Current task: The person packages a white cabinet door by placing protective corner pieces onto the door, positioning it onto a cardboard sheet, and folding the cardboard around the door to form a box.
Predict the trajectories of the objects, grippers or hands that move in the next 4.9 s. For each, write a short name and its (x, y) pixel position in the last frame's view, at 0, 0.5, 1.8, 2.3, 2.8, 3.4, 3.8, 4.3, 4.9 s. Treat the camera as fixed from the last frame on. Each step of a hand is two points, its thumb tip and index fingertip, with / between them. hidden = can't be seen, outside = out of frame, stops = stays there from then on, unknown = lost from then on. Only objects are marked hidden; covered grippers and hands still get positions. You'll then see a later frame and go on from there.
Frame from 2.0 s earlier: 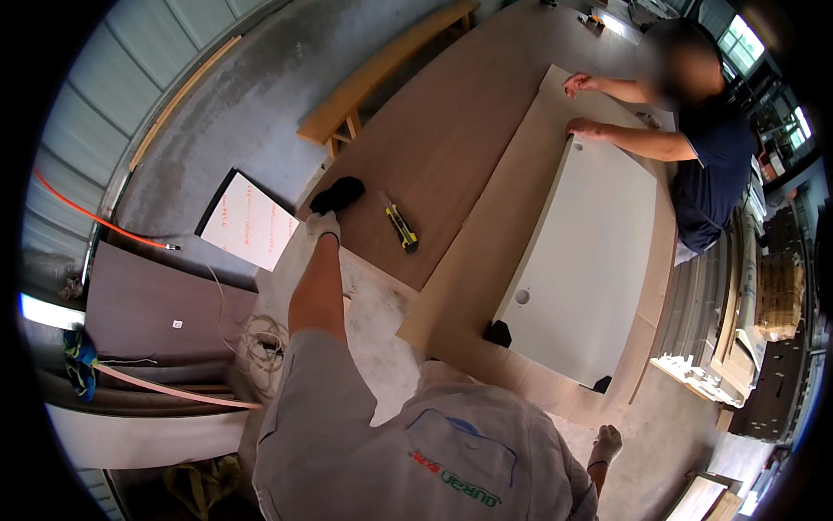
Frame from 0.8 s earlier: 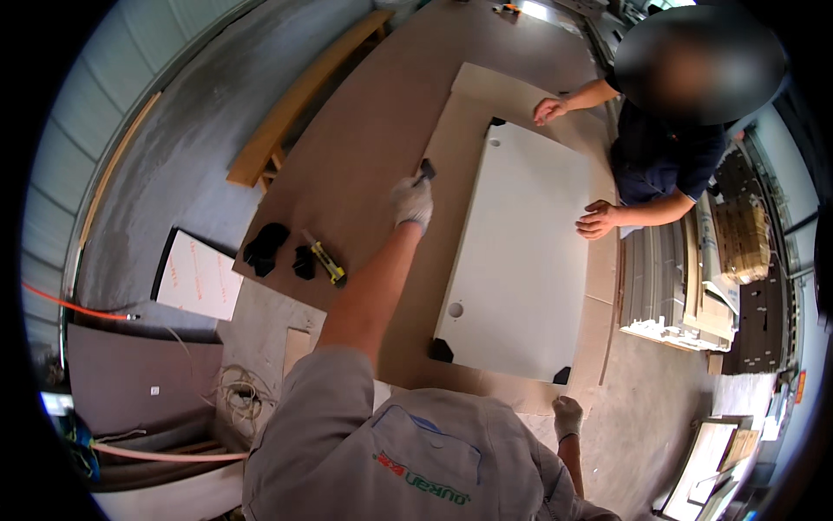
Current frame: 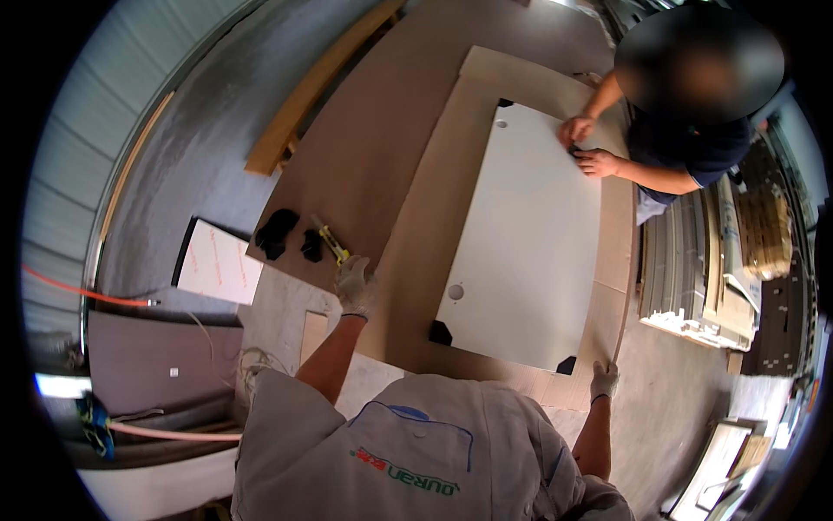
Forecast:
large creased cardboard wrapping sheet: (440, 215) (439, 205) (438, 179) (446, 181) (464, 199) (473, 205) (470, 211) (467, 215) (488, 190)
left hand: (375, 269)/(366, 256) (377, 277)/(368, 273) (382, 254)/(384, 257) (430, 254)/(421, 253) (468, 273)/(459, 271) (483, 287)/(474, 285) (473, 272)/(468, 253) (481, 243)/(477, 219) (482, 230)/(467, 210)
right hand: (597, 364)/(611, 361) (604, 346)/(611, 348) (608, 338)/(613, 347) (606, 332)/(616, 340) (592, 330)/(596, 328) (550, 320)/(550, 325) (590, 276)/(596, 267) (568, 268)/(592, 255) (564, 267)/(586, 257)

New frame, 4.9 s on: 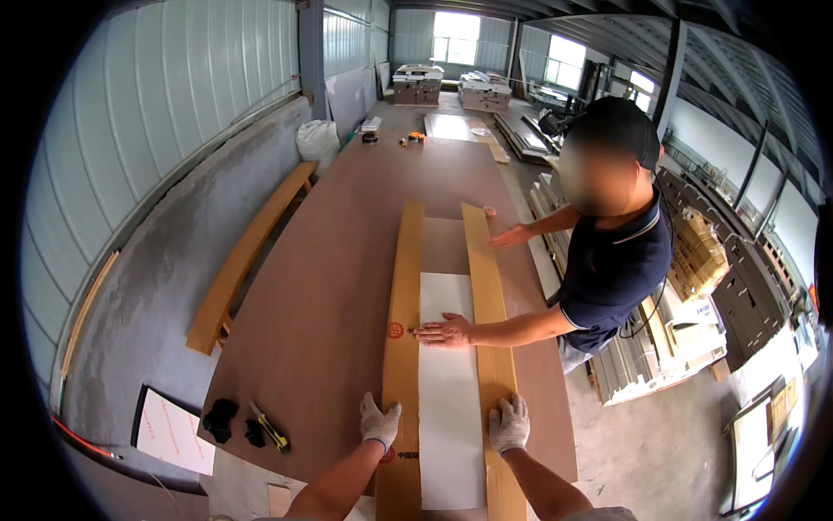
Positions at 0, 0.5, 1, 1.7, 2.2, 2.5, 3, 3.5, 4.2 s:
large creased cardboard wrapping sheet: (402, 358) (395, 367) (398, 345) (401, 361) (410, 385) (389, 387) (399, 370) (397, 377) (396, 376)
left hand: (397, 404)/(380, 388) (400, 404)/(386, 396) (414, 415)/(406, 398) (410, 409)/(401, 397) (421, 429)/(409, 421) (405, 441)/(393, 430) stops
right hand: (485, 414)/(505, 396) (486, 410)/(498, 400) (490, 418)/(515, 403) (493, 402)/(513, 387) (501, 394)/(522, 380) (481, 422)/(500, 399) stops

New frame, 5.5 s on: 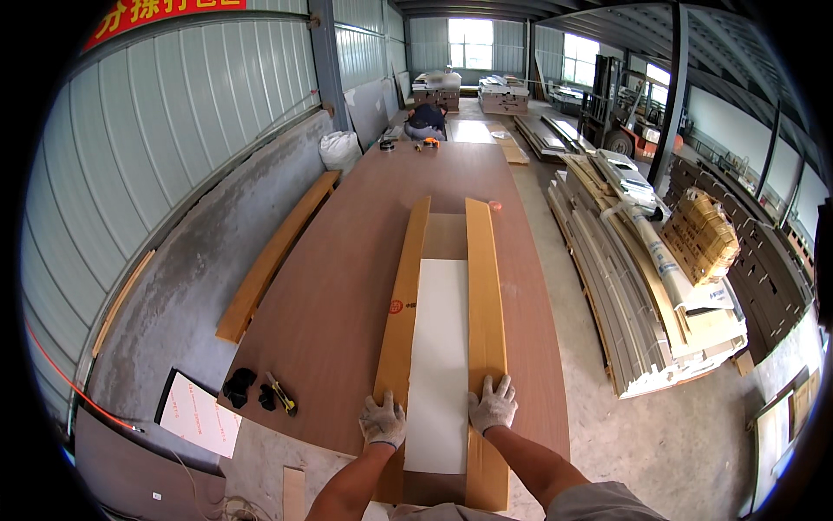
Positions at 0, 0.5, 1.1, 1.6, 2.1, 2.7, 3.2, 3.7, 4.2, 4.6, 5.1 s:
large creased cardboard wrapping sheet: (396, 341) (396, 341) (397, 341) (397, 342) (356, 350) (367, 358) (365, 353) (364, 355) (353, 367) (363, 360) (362, 355)
left hand: (397, 408)/(386, 392) (398, 407)/(387, 391) (397, 407)/(386, 392) (400, 410)/(385, 393) (340, 402)/(339, 396) (338, 395)/(339, 399) (334, 394)/(336, 394) (336, 393)/(336, 399) (334, 398)/(336, 400) (344, 396)/(344, 399) (352, 399)/(350, 395)
right hand: (471, 396)/(492, 377) (472, 395)/(492, 377) (471, 396)/(492, 378) (462, 402)/(494, 377) (541, 393)/(543, 397) (559, 429)/(568, 424) (560, 423)/(564, 417) (566, 426)/(566, 421) (560, 424)/(561, 422) (572, 407)/(565, 403) (550, 422)/(555, 409)

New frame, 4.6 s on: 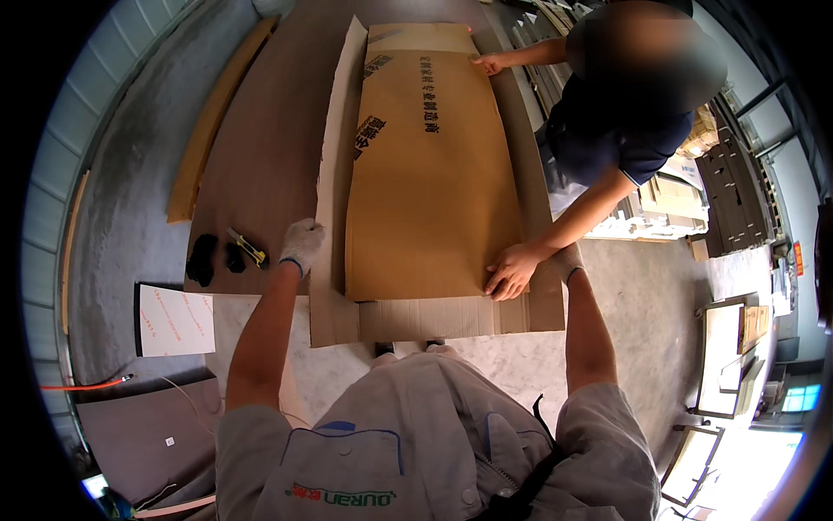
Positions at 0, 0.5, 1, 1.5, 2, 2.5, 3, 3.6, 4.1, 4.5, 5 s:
large creased cardboard wrapping sheet: (335, 182) (334, 175) (330, 168) (333, 156) (333, 156) (333, 156) (339, 151) (329, 163) (325, 171) (326, 179) (326, 179)
printed brown cardboard cover sheet: (429, 163) (429, 163) (433, 157) (431, 151) (424, 148) (425, 151) (431, 156) (413, 147) stops
left hand: (320, 227)/(319, 232) (330, 226)/(327, 223) (425, 240)/(411, 206) (409, 234)/(387, 201) (396, 227)/(354, 201) (389, 225)/(352, 202) (393, 230)/(352, 201) (396, 227)/(353, 197) (383, 222)/(356, 208) (372, 231)/(362, 228) (368, 235)/(360, 229)
right hand: (558, 231)/(550, 226) (538, 244)/(542, 231) (540, 252)/(543, 250) (471, 235)/(486, 211) (453, 190)/(491, 166) (477, 196)/(505, 191) (530, 221)/(537, 223) (483, 225)/(487, 220) (442, 226)/(471, 208) (405, 226)/(451, 193) (426, 189)/(425, 174)

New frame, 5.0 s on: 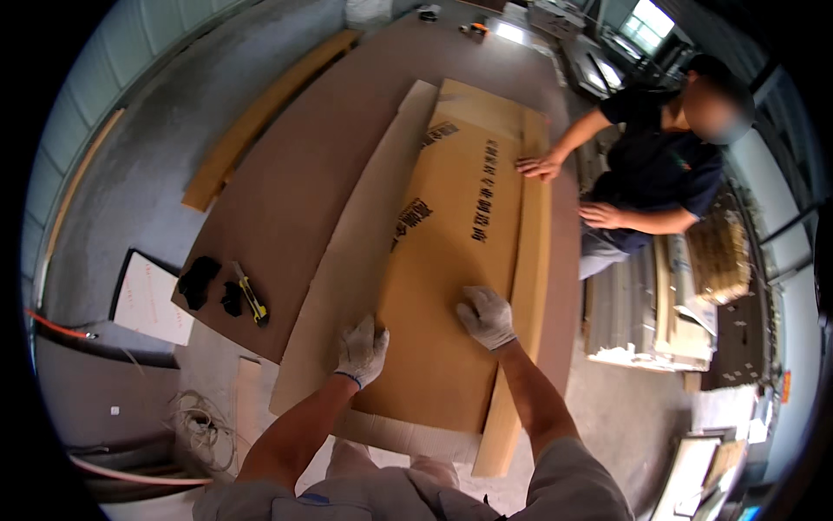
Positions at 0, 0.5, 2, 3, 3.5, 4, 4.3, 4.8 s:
large creased cardboard wrapping sheet: (354, 247) (354, 247) (349, 249) (399, 241) (414, 232) (410, 235) (421, 239) (414, 234)
left hand: (382, 334)/(376, 322) (375, 337)/(371, 319) (386, 246)/(376, 240) (388, 314)/(375, 317) (403, 334)/(396, 334) (401, 317)/(386, 287) (412, 323)/(399, 289) (411, 319)/(398, 287)
right hand: (460, 310)/(465, 292) (394, 351)/(382, 318) (382, 332)/(382, 314) (395, 297)/(391, 288) (405, 280)/(406, 260) (406, 277)/(407, 261) (504, 237)/(530, 226) (477, 284)/(507, 266)

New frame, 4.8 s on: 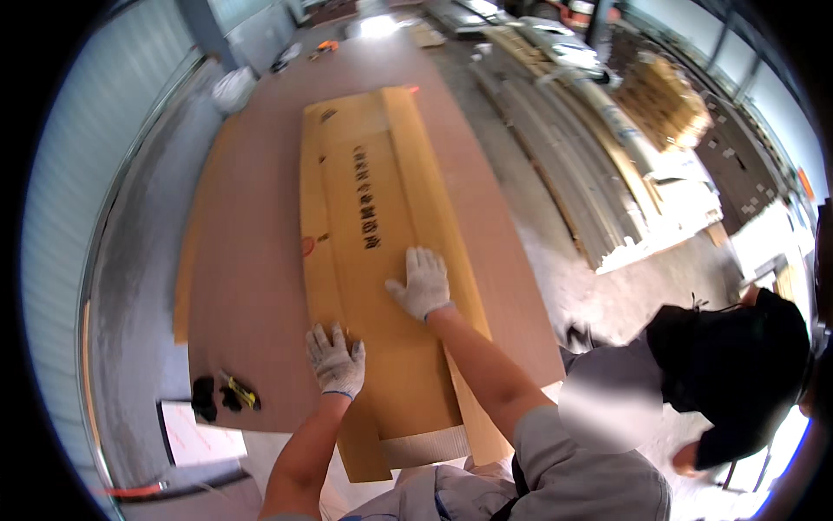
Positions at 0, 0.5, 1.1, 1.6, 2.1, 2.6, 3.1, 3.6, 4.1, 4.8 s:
large creased cardboard wrapping sheet: (319, 274) (313, 267) (312, 238) (448, 266) (458, 268) (457, 267) (487, 336) hidden hidden hidden
left hand: (359, 344)/(333, 324) (362, 333)/(337, 312) (359, 333)/(333, 314) (367, 333)/(339, 311) (365, 332)/(339, 316) (363, 330)/(340, 316) (372, 341)/(347, 317) (518, 408)/(500, 380) (649, 437)/(644, 418) (721, 471)/(722, 463)
right hand: (394, 283)/(416, 251) (430, 373)/(452, 347) (425, 376)/(448, 350) (423, 370)/(448, 344) (421, 369)/(446, 342) (418, 369)/(444, 340) (425, 402)/(443, 376) (509, 471)/(525, 444) (649, 467)/(652, 453) outside

